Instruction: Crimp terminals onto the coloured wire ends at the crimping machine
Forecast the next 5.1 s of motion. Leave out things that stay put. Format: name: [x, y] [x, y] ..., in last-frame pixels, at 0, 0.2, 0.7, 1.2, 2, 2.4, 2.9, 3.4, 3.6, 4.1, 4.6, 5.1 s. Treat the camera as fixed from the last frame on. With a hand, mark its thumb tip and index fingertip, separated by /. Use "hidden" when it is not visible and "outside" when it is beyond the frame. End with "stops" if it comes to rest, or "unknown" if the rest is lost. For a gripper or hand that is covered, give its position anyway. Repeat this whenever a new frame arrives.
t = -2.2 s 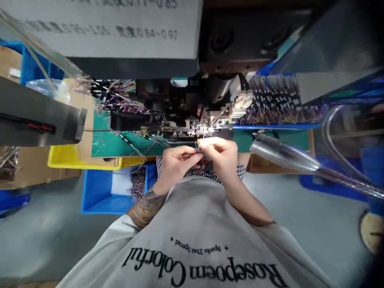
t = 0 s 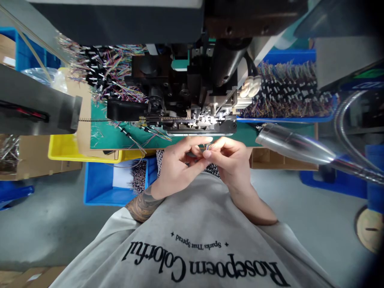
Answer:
coloured wire harness with black sleeve: [205, 150] [204, 150] [206, 152] [206, 151] [205, 152] [207, 153] [207, 152] [208, 154] [208, 153] [208, 153] [208, 153] [203, 161]
left hand: [213, 160]/[209, 141] [214, 161]/[211, 143] [217, 162]/[217, 146] [217, 162]/[214, 145] [215, 163]/[212, 147] [217, 164]/[214, 148] [217, 163]/[213, 147] [219, 164]/[215, 148] [218, 163]/[214, 148] [216, 163]/[214, 148] [218, 163]/[214, 147] [218, 200]/[227, 206]
right hand: [202, 152]/[210, 153] [204, 152]/[211, 153] [208, 149]/[217, 154] [207, 148]/[215, 153] [208, 150]/[214, 155] [209, 150]/[215, 155] [208, 150]/[214, 154] [210, 150]/[218, 155] [209, 150]/[216, 155] [209, 149]/[216, 155] [210, 149]/[215, 156] [204, 161]/[208, 177]

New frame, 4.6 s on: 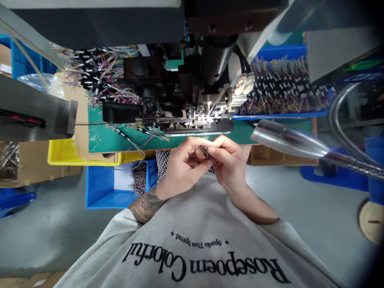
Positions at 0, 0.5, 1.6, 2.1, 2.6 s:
coloured wire harness with black sleeve: [205, 152] [200, 160] [199, 171] stops
left hand: [216, 162]/[211, 146] [216, 198]/[225, 204] [196, 141]/[195, 141] [193, 142]/[192, 144] [194, 141]/[194, 145]
right hand: [207, 148]/[213, 154] [201, 160]/[206, 176] [197, 177]/[201, 178] [196, 177]/[203, 180] [197, 177]/[205, 179]

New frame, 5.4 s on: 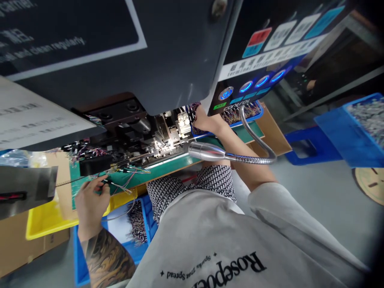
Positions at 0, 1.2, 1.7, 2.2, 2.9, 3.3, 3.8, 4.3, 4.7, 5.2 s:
coloured wire harness with black sleeve: [109, 182] [109, 183] [108, 181] [101, 180] [84, 203] [93, 195] [141, 190] [165, 180] [168, 181] [161, 179]
left hand: [107, 184]/[106, 175] [104, 184]/[105, 178] [104, 182]/[105, 176] [107, 181]/[108, 173] [102, 197]/[102, 192] [105, 193]/[104, 193] [156, 186]/[156, 181] [179, 182]/[178, 178] [181, 184]/[180, 180] [175, 180]/[174, 178]

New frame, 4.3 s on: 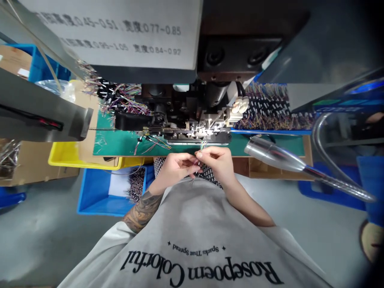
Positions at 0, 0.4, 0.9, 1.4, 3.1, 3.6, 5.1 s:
coloured wire harness with black sleeve: [197, 163] [200, 166] [195, 162] [198, 162] [195, 169] [195, 171] [192, 172]
right hand: [196, 153]/[197, 158] [200, 146]/[199, 146] [193, 154]/[195, 151] [197, 149]/[200, 151] [193, 164]/[195, 165] [197, 155]/[195, 161] [197, 155]/[198, 160]

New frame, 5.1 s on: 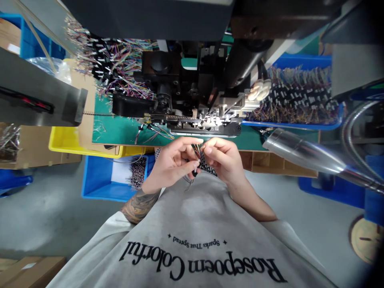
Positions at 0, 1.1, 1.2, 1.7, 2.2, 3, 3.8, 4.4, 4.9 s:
coloured wire harness with black sleeve: [197, 166] [201, 167] stops
left hand: [201, 165]/[202, 142] [204, 167]/[209, 146] [204, 167]/[210, 146] [205, 167]/[209, 147] [205, 168]/[209, 147] [205, 169]/[210, 146] [204, 168]/[212, 143] [205, 169]/[214, 144] [205, 167]/[207, 142]
right hand: [203, 147]/[204, 153] [203, 150]/[207, 156] [203, 150]/[208, 156] [203, 151]/[206, 156] [204, 150]/[206, 157] [204, 151]/[204, 161] [202, 154]/[202, 156] [205, 150]/[206, 159] [202, 156]/[203, 158]

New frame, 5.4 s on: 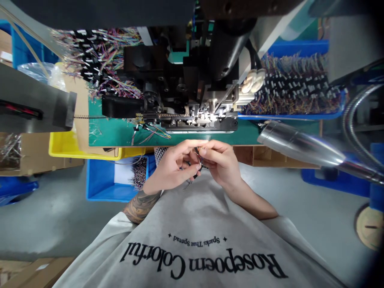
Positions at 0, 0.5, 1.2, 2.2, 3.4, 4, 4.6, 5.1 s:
coloured wire harness with black sleeve: [199, 167] [200, 167] [205, 159] [198, 162] [195, 130] [197, 131] [196, 130] [194, 128]
left hand: [202, 167]/[207, 142] [203, 166]/[207, 142] [197, 191]/[204, 199] [200, 141]/[197, 143] [201, 134]/[198, 135] stops
right hand: [199, 151]/[202, 153] [200, 148]/[203, 153] [202, 159]/[203, 165] [196, 159]/[200, 165] [204, 122]/[199, 134] [203, 125]/[200, 134] [202, 120]/[202, 133] [199, 127]/[196, 130]

